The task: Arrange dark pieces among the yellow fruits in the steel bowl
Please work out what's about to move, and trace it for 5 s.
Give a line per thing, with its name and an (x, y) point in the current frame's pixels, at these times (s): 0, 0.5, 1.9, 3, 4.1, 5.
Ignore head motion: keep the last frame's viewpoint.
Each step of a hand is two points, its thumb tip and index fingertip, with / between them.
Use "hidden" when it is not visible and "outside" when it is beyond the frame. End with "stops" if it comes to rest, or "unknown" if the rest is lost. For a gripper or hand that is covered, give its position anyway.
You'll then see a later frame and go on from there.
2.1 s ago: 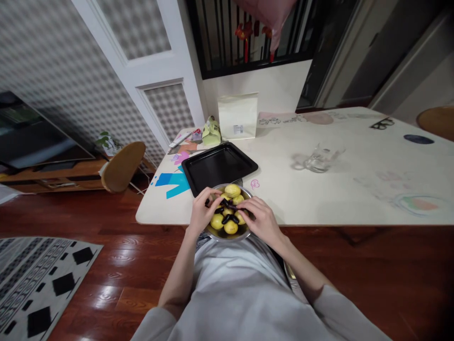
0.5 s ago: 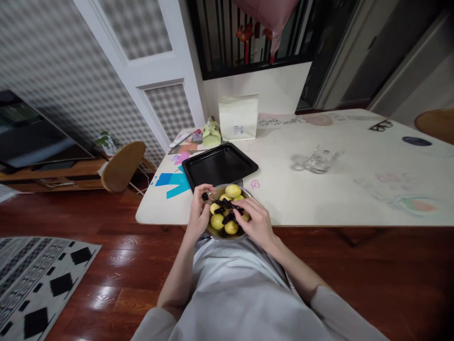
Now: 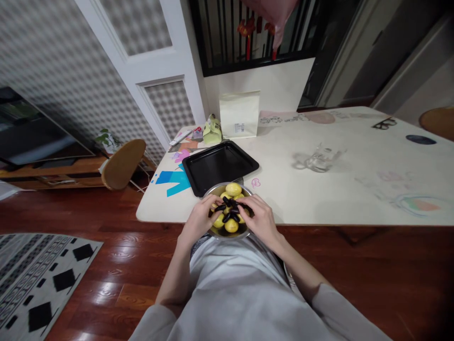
bunch of dark pieces: (229, 208) (226, 209) (229, 210) (230, 213) (230, 213) (211, 180)
left hand: (221, 211)/(224, 205) (219, 213)/(224, 205) (235, 224)/(230, 198) (230, 224)/(232, 203) (225, 225)/(234, 216) (216, 184)/(215, 175)
right hand: (240, 206)/(235, 204) (234, 208)/(228, 207) (239, 220)/(235, 203) (240, 221)/(226, 200) (239, 221)/(228, 203) (223, 181)/(216, 176)

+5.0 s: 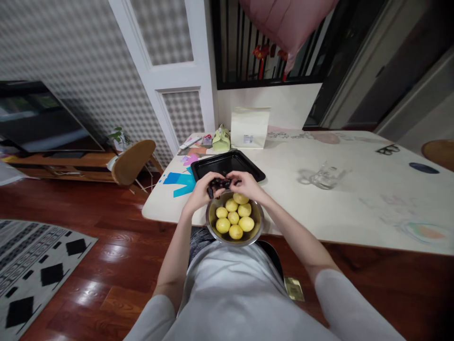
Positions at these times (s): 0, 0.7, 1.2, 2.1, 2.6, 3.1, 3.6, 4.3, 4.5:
steel bowl: (235, 218) (235, 218) (235, 218) (235, 218) (238, 209) (248, 163) (247, 158) (245, 151) (246, 151)
left hand: (224, 189)/(224, 180) (214, 182)/(216, 175) (206, 220)/(206, 218) (229, 178)/(226, 170) (225, 180)/(229, 178) (228, 184)/(229, 181) stops
right hand: (230, 187)/(224, 181) (223, 194)/(223, 195) (222, 204)/(224, 204) (249, 195)/(247, 196) (256, 196)/(254, 198) (265, 156)/(264, 156) unknown

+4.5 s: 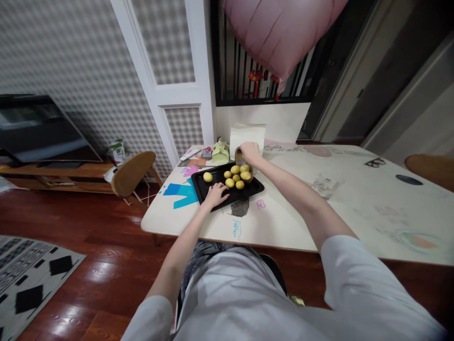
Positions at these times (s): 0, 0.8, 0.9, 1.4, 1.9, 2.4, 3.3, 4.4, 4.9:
steel bowl: (245, 164) (255, 223) (254, 231) (245, 235) stops
black baking tray: (227, 186) (227, 186) (229, 185) (237, 187) stops
yellow lemon: hidden (249, 190) (249, 190) (249, 190) (249, 190) (261, 190) (261, 225) stops
left hand: (228, 196)/(229, 192) (229, 205)/(233, 204) (228, 206)/(231, 204) (227, 207)/(234, 206) (230, 218)/(236, 208) (239, 234)/(245, 222) (239, 232)/(244, 218) (250, 253)/(246, 215) (254, 248)/(247, 216)
right hand: (243, 154)/(243, 151) (263, 201)/(260, 202) (260, 209)/(255, 209) (249, 214)/(245, 214) (249, 200)/(244, 193) (253, 197)/(246, 189) (249, 231)/(239, 223) (248, 230)/(242, 221) (250, 230)/(243, 220)

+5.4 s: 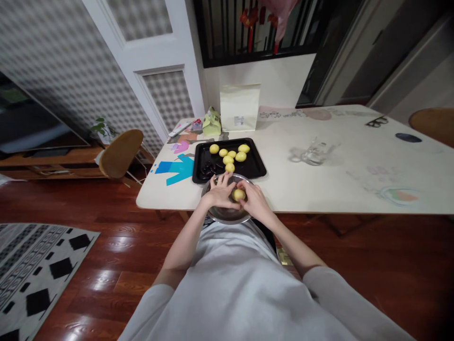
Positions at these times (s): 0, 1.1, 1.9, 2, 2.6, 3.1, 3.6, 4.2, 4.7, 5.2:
yellow lemon: (239, 195) (239, 194) (237, 193) (237, 193) (236, 191) (235, 192) (236, 191) (231, 192) stops
yellow lemon: (230, 168) (230, 168) (230, 168) (230, 168) (229, 168) (227, 181) (225, 191) (223, 204) (223, 201) (223, 200)
left hand: (239, 209)/(236, 187) (240, 213)/(240, 187) (235, 199)/(237, 175) (233, 186)/(235, 171) (226, 171)/(236, 169) (225, 182)/(232, 178) (223, 192)/(232, 189) (228, 200)/(237, 196) stops
right hand: (241, 198)/(236, 189) (242, 198)/(236, 191) (239, 196)/(233, 190) (239, 196)/(233, 190) (238, 195)/(231, 188) (240, 196)/(229, 188) (243, 192)/(236, 190) (241, 190)/(236, 188) (246, 162)/(238, 156) (245, 161)/(235, 157)

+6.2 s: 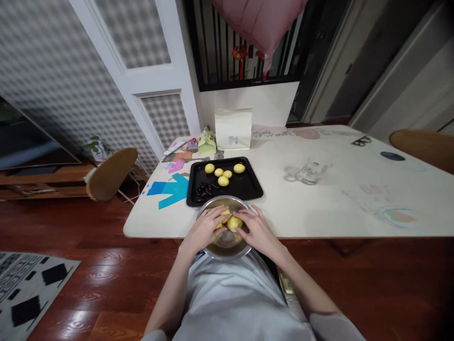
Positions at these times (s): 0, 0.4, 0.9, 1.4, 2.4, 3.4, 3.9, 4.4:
yellow lemon: (239, 168) (239, 168) (239, 168) (239, 168) (239, 168) (237, 166) (239, 167) (235, 212)
yellow lemon: (234, 224) (237, 223) (238, 224) (237, 225) (238, 225) (236, 233) stops
yellow lemon: (223, 181) (223, 181) (224, 181) (219, 182) (221, 237) stops
left hand: (225, 228)/(234, 216) (226, 227)/(234, 217) (220, 186)/(227, 179) (220, 187)/(223, 178) (227, 244)/(227, 237) (224, 238)/(234, 232) (225, 239)/(236, 227) (225, 239)/(236, 225)
right hand: (238, 226)/(231, 216) (238, 226)/(230, 217) (235, 226)/(230, 219) (234, 227)/(229, 219) (235, 228)/(230, 221) (241, 175)/(232, 165) (243, 175)/(234, 171) (237, 216)/(232, 207)

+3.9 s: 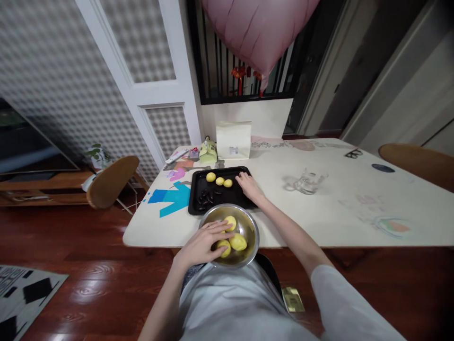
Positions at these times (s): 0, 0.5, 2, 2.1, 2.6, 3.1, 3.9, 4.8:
yellow lemon: (228, 183) (228, 183) (228, 183) (228, 183) (228, 183) (226, 214) (228, 231) (228, 233)
yellow lemon: (240, 176) (237, 221) stops
left hand: (227, 249)/(239, 236) (227, 249)/(238, 235) (223, 211)/(232, 197) (222, 198)/(232, 189) (226, 189)/(229, 182) (225, 221)/(230, 211) (227, 237)/(231, 228) (225, 237)/(235, 231)
right hand: (244, 184)/(235, 181) (240, 225)/(234, 216) (241, 229)/(237, 228) (241, 229)/(237, 227) (241, 229)/(237, 227) (240, 229)/(237, 226) (239, 232)/(237, 225) (233, 252)/(235, 239)

